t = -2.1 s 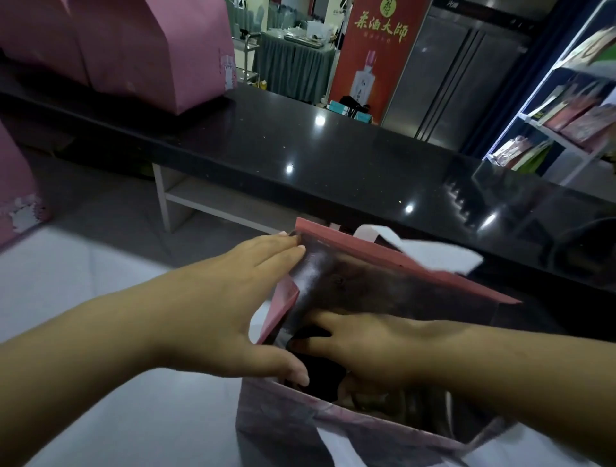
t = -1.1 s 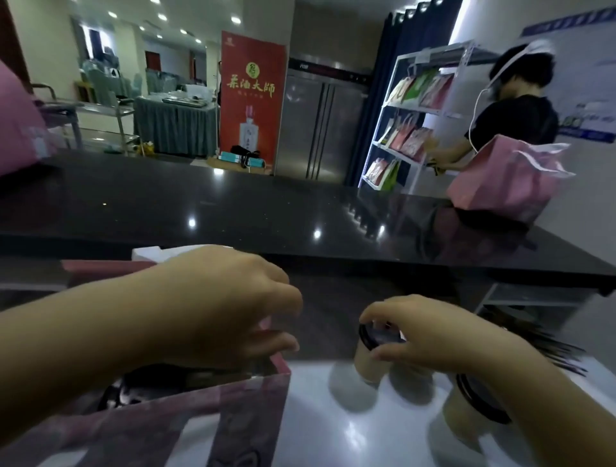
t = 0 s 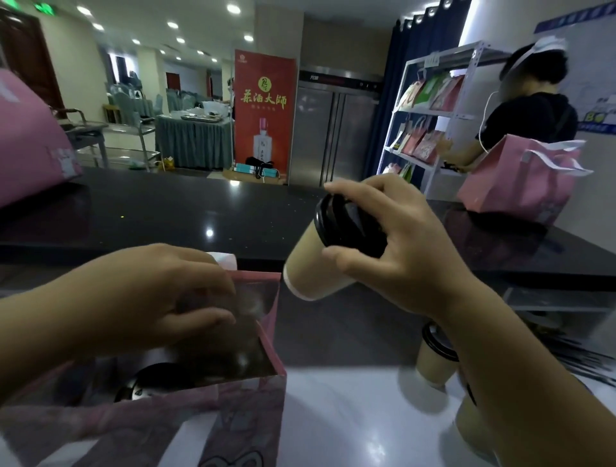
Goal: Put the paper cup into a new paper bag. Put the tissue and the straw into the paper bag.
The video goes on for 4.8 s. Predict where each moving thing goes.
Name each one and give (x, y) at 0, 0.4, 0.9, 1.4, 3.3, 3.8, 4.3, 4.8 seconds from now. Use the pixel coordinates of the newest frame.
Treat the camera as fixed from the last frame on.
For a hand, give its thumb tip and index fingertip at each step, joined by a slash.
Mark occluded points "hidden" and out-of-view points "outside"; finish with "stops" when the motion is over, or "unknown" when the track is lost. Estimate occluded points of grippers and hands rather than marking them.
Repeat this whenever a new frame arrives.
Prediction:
pink paper bag with cat print: (164, 404) (164, 404) (179, 422) (198, 425) (182, 373) (182, 373) hidden hidden
paper cup with black lid: (332, 246) (174, 318) (207, 366) (207, 393) hidden hidden hidden hidden
left hand: (230, 318)/(237, 302) (107, 347)/(118, 325) (59, 451)/(101, 284) outside/(121, 288) unknown
right hand: (330, 246)/(324, 183) (173, 327)/(155, 253) (214, 395)/(160, 361) (225, 405)/(173, 366) (417, 373)/(382, 332) outside/(595, 460) outside outside

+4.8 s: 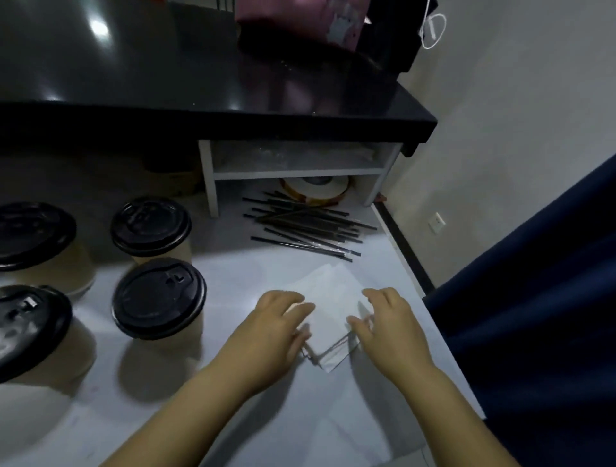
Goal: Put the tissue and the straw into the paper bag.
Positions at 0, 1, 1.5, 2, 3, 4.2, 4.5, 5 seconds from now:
white tissue: (329, 308) (328, 310) (323, 329) (312, 336) (307, 312) (247, 294) outside hidden
black wrapped straws: (303, 247) (303, 247) (303, 247) (303, 247) (300, 246) (284, 201) (34, 260) hidden
left hand: (308, 330)/(314, 302) (316, 307)/(288, 262) (301, 302)/(307, 303) (301, 311)/(300, 311) (293, 294)/(288, 263) (219, 290)/(226, 278) outside unknown
right hand: (350, 314)/(361, 288) (348, 296)/(349, 296) (345, 285)/(348, 291) (335, 298)/(340, 293) (328, 252)/(328, 245) (324, 215)/(319, 206) (122, 287)/(88, 282) unknown

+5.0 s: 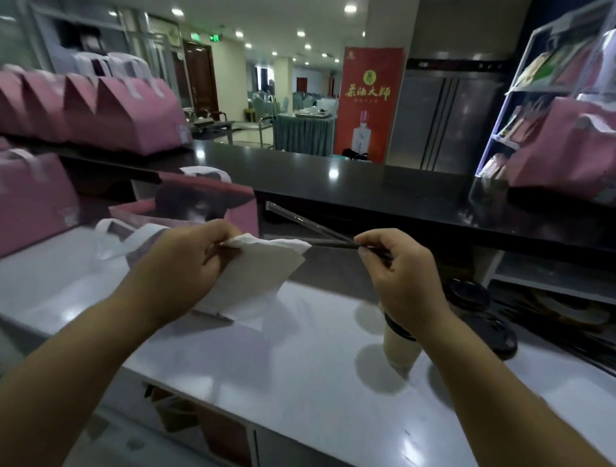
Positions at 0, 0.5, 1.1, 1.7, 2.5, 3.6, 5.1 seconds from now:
pink paper bag with cat print: (188, 226) (188, 226) (188, 226) (188, 226) (171, 235) (187, 247) (185, 256)
white tissue: (255, 274) (158, 174) (170, 180) (185, 196) (146, 203) hidden hidden
black wrapped straws: (322, 234) (216, 182) hidden hidden (185, 211) hidden hidden
left hand: (231, 248)/(240, 248) (136, 149)/(141, 144) (155, 167)/(154, 163) (147, 185)/(164, 184) (113, 205)/(151, 185) (156, 215)/(164, 211) (162, 223)/(170, 211)
right hand: (363, 248)/(355, 238) (244, 172)/(239, 171) (195, 197)/(203, 184) (204, 189)/(207, 190) (173, 220)/(216, 207) (207, 227)/(205, 216) (198, 219)/(214, 219)

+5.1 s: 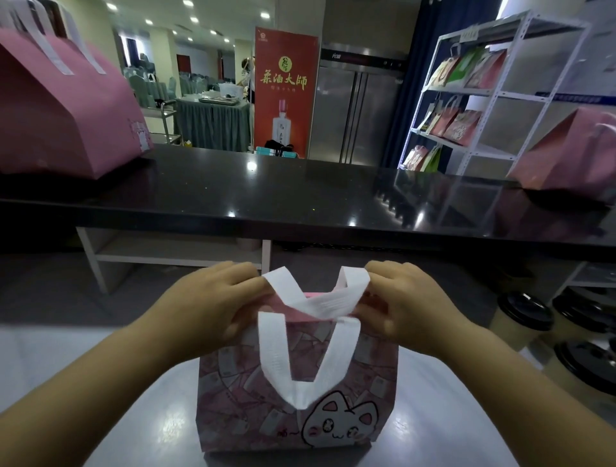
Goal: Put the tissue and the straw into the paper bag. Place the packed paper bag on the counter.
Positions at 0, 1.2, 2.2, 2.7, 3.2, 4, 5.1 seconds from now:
pink paper bag with cat print: (298, 366) (298, 369) (224, 204) (207, 166) (204, 161) (170, 138) (188, 128)
left hand: (263, 327)/(267, 299) (240, 314)/(249, 308) (45, 82)/(48, 36) (126, 136)/(148, 118) (117, 148)/(122, 126) (78, 120)/(71, 106) outside
right hand: (344, 309)/(353, 299) (368, 311)/(365, 309) (259, 59)/(267, 49) (184, 60)/(186, 68) (185, 147)/(182, 109) (147, 110)/(158, 94) outside

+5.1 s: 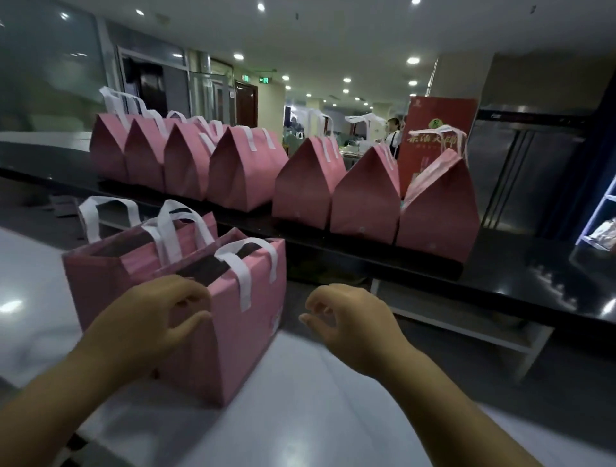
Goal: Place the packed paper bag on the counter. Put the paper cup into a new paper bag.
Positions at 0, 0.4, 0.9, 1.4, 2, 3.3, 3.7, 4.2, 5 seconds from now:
pink paper bag with cat print: (226, 318) (198, 309) (218, 321) (247, 322) (390, 396) outside outside stops
left hand: (202, 328)/(208, 305) (160, 292)/(171, 270) (212, 289)/(215, 288) (218, 267)/(230, 246) (346, 332)/(341, 320) outside outside outside outside
right hand: (298, 314)/(303, 306) (190, 304)/(206, 273) (205, 308)/(217, 281) (306, 317)/(298, 316) (500, 378)/(494, 375) outside outside outside outside

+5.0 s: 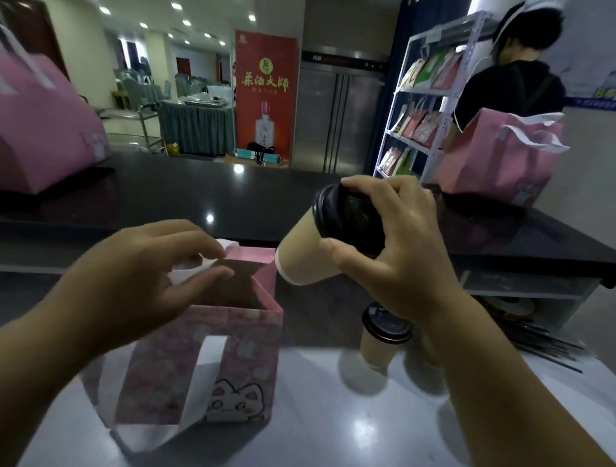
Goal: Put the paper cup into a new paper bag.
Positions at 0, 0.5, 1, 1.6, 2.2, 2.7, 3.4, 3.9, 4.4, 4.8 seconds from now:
pink paper bag with cat print: (188, 351) (188, 351) (167, 337) (165, 338) (174, 349) (174, 349) (174, 349) (174, 349) (174, 349) (167, 357)
paper cup with black lid: (327, 236) (170, 263) (157, 319) (151, 341) (126, 312) hidden hidden hidden hidden hidden
paper cup with black lid: (384, 335) (384, 335) (384, 335) (384, 335) (384, 335) (384, 335) (378, 336) (362, 273) (185, 238) (191, 297)
left hand: (233, 278)/(231, 264) (109, 285)/(131, 268) (66, 342)/(119, 259) (66, 346)/(113, 264) (59, 304)/(100, 261) (227, 302)/(237, 288) (365, 367)/(355, 343) (348, 316)/(333, 298) (139, 294)/(151, 279) (113, 337)/(147, 275)
right hand: (329, 242)/(340, 182) (149, 271)/(155, 216) (154, 338)/(112, 288) (156, 347)/(111, 320) (149, 307)/(117, 286) (302, 290)/(288, 266) (372, 335)/(364, 295) (359, 275)/(357, 228) (194, 224)/(199, 174) (177, 313)/(161, 264)

